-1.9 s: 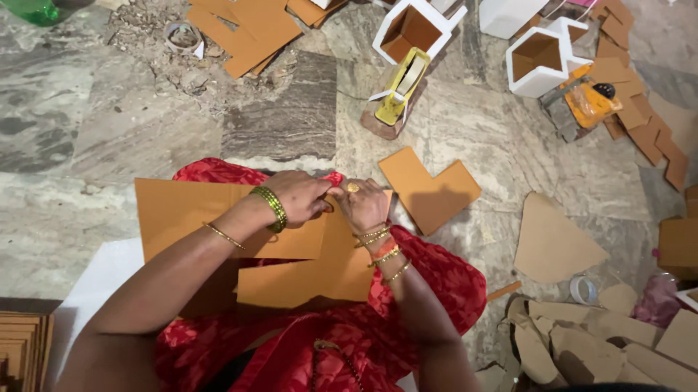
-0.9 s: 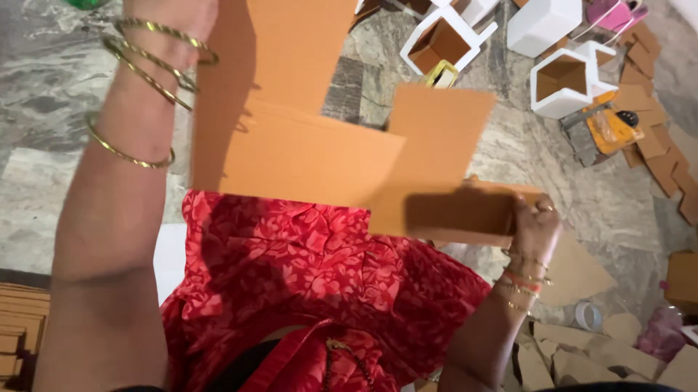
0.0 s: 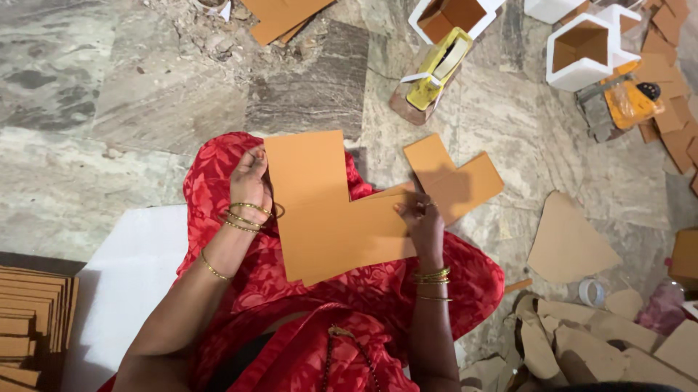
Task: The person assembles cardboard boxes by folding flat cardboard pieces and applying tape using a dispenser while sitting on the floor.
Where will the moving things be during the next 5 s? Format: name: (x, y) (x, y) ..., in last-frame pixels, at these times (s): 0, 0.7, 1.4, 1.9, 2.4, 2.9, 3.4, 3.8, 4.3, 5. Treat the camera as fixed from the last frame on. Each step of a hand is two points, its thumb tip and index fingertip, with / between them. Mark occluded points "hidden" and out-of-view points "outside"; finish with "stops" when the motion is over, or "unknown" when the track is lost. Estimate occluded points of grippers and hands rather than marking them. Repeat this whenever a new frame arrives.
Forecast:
L-shaped orange cardboard pair: (333, 223) (336, 219) (515, 171) (470, 179) (448, 190) stops
bunch of L-shaped orange cardboard pieces: hidden hidden hidden hidden hidden outside outside outside (266, 202) (282, 213)
left hand: (261, 152)/(265, 149) (276, 166)/(260, 152) (379, 171)/(377, 155) (336, 179)/(338, 173) (228, 160)/(221, 146) outside outside outside (352, 230)/(345, 221) (217, 198)/(201, 175)
right hand: (399, 207)/(412, 195) (388, 237)/(405, 212) (509, 211)/(512, 210) (467, 206)/(465, 210) (427, 196)/(424, 194) (372, 197)/(366, 190) (361, 200)/(358, 195) (350, 200)/(347, 195) (357, 196)/(354, 193) (368, 203)/(372, 186)

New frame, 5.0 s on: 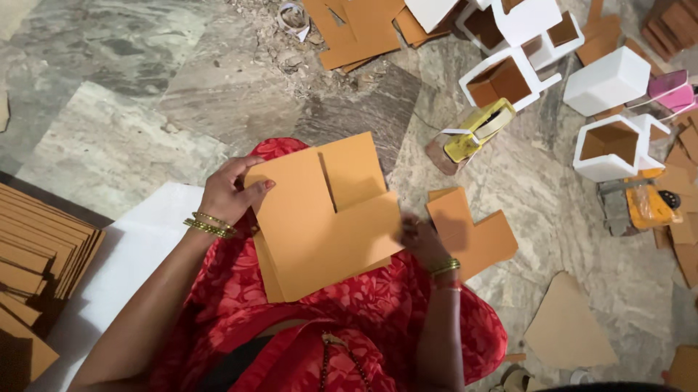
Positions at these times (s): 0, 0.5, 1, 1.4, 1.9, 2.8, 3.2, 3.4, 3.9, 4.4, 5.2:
bunch of L-shaped orange cardboard pieces: (322, 218) (347, 241) (296, 203) (389, 199) (395, 205) (428, 200) (606, 242) (559, 232) (381, 333) stops
bunch of orange cardboard cutouts: hidden hidden hidden hidden hidden hidden hidden hidden outside outside (110, 218)
left hand: (271, 186)/(262, 162) (270, 238)/(276, 217) (235, 195)/(234, 180) (285, 182)/(299, 173) (294, 198)/(302, 187) (374, 205)/(374, 173) (411, 231)/(428, 208) (388, 225)/(402, 205) (262, 167)/(251, 142) outside (230, 205)/(211, 170)
right hand: (396, 233)/(403, 218) (405, 209)/(405, 201) (645, 259)/(641, 241) (460, 202)/(459, 200) (411, 216)/(438, 202) (390, 238)/(395, 231) (519, 269)/(527, 263) (491, 275)/(495, 267) (428, 237)/(424, 229) (403, 218)/(397, 214) (409, 212)/(405, 209)

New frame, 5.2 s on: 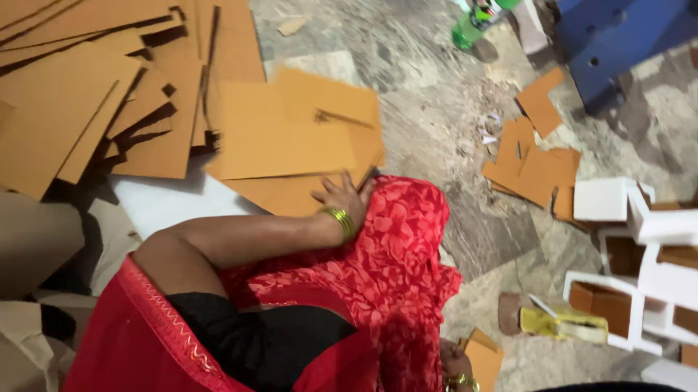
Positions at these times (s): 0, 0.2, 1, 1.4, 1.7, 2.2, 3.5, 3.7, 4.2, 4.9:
L-shaped orange cardboard piece: hidden hidden (379, 200) (486, 260) (482, 294) (446, 288) (543, 293) stops
L-shaped orange cardboard piece: hidden hidden hidden hidden hidden hidden (393, 280) (393, 280) (399, 285) (369, 304)
bunch of orange cardboard cutouts: (300, 147) (314, 162) (310, 148) stops
L-shaped tan cardboard piece: (300, 120) (326, 139) (333, 104) (333, 104) (333, 104) (323, 100) (393, 199) (401, 197) (392, 199) (387, 188)
left hand: (350, 206)/(363, 176) (370, 232)/(388, 206) (338, 183)/(329, 160) (414, 264)/(426, 249) (403, 165)/(405, 152) (360, 133)/(362, 118) (356, 202)/(372, 194) (371, 212)/(381, 178) (364, 183)/(382, 168) (417, 249)/(431, 244)
right hand: (439, 341)/(435, 336) (435, 350)/(434, 342) (440, 353)/(429, 343) (457, 332)/(462, 315) (436, 346)/(448, 330) (410, 331)/(413, 322) (483, 391)/(498, 389) (438, 322)/(441, 318) (419, 295)/(419, 295) (393, 283)/(399, 281)

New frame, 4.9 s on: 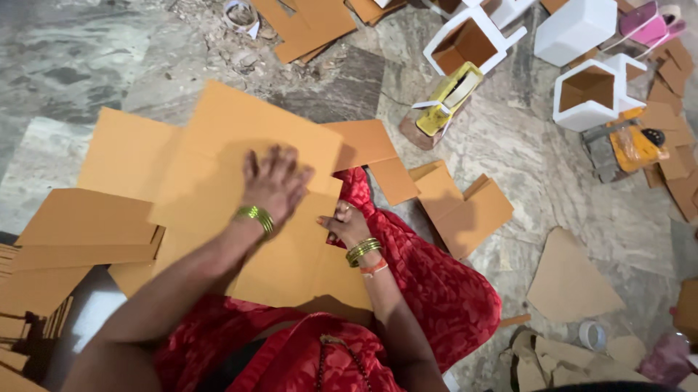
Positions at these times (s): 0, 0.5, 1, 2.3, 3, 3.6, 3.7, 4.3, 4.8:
L-shaped orange cardboard piece: (376, 152) (376, 152) (376, 152) (376, 152) (376, 152) (392, 115) (388, 130) (337, 233) (325, 231)
L-shaped orange cardboard piece: (316, 267) (350, 216) (338, 224) (378, 170) (372, 170) (407, 117) (373, 134) (331, 238) (317, 233)
L-shaped tan cardboard piece: (229, 163) (106, 130) stops
left hand: (300, 187)/(307, 167) (273, 155)/(272, 143) (321, 184)/(322, 172) (329, 165)/(329, 158) (326, 138)/(313, 119) (346, 148)/(348, 138) (367, 160)/(368, 152) (320, 244)/(310, 228) (323, 225)/(285, 226)
right hand: (322, 220)/(325, 212) (387, 204)/(390, 199) (424, 207)/(407, 200) (413, 189)/(409, 183) (382, 198)/(402, 179) (425, 176)/(429, 167) (406, 188)/(410, 181) (349, 248)/(361, 232) (343, 270)/(348, 260)

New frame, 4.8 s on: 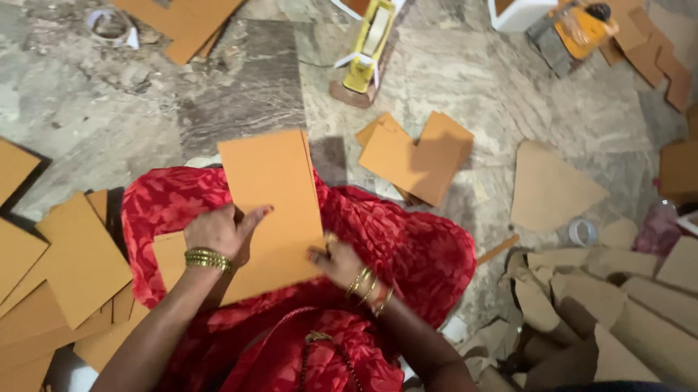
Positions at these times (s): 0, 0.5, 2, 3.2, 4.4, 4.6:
L-shaped orange cardboard piece: (267, 223) (294, 238) (366, 186) stops
L-shaped orange cardboard piece: (270, 223) (296, 238) (366, 186) stops
bunch of orange cardboard cutouts: (65, 278) (65, 278) (28, 304) outside (98, 234) (90, 232)
left hand: (270, 214)/(234, 230) (297, 241)/(265, 243) (146, 287)/(99, 254) outside (33, 268)/(55, 269) outside/(4, 257)
right hand: (311, 248)/(312, 236) (327, 263)/(330, 246) (351, 151)/(347, 135) (347, 178)/(342, 168) (363, 181)/(359, 173) (364, 182)/(362, 173)

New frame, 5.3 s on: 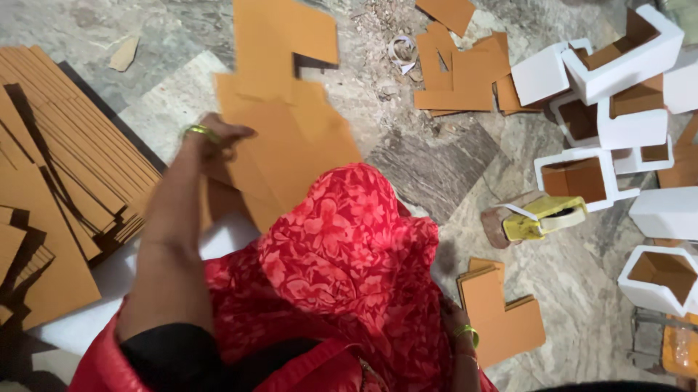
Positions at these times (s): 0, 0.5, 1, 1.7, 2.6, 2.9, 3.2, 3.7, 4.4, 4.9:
bunch of orange cardboard cutouts: (286, 147) (260, 94) (355, 243) (438, 156) (417, 166) (404, 155) (395, 158) (416, 140) (421, 193) (410, 255)
L-shaped tan cardboard piece: (275, 38) (356, 43) (507, 209) (616, 247) (493, 225) (479, 243) (536, 222) (560, 225) outside (533, 312)
left hand: (250, 130)/(236, 137) (194, 64)/(191, 58) (343, 212)/(339, 202) (397, 162)/(386, 150) (381, 184)/(371, 182) (372, 175)/(361, 168) (368, 173)/(360, 164) (368, 173)/(364, 168) (395, 191)/(399, 174) (418, 235)/(439, 215)
right hand: (438, 301)/(438, 293) (468, 275)/(464, 271) (534, 232)/(565, 208) (533, 287)/(529, 285) (474, 236)/(528, 231) (462, 270)/(465, 269) (472, 264)/(470, 269) (457, 243)/(467, 253) outside (501, 271)/(508, 254)

